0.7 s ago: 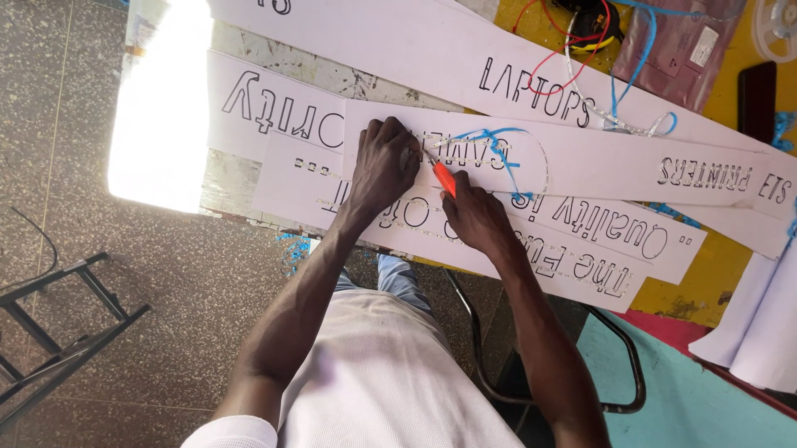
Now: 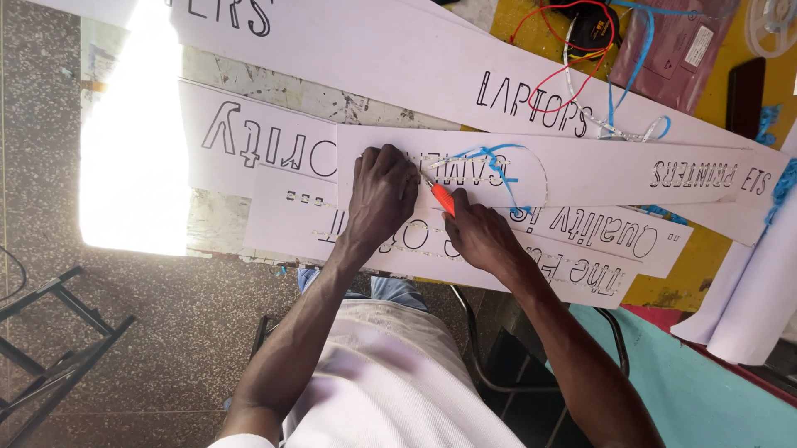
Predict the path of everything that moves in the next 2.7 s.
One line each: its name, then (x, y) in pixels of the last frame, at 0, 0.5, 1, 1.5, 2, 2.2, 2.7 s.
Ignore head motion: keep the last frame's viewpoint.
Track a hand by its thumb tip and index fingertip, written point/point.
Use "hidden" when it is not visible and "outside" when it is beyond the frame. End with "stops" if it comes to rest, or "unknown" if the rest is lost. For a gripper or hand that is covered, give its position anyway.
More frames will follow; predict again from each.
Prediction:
orange utility knife: (442, 197) (446, 191) (452, 147) (498, 143) (535, 144) stops
white LED strip with blue backing: (518, 147) (525, 151) (536, 166) (558, 171) (582, 181) stops
right hand: (449, 222)/(455, 203) (454, 216)/(464, 201) (445, 171)/(448, 144) (481, 169)/(483, 150) (516, 166)/(518, 149) (516, 164)/(518, 146) (513, 161)/(514, 143)

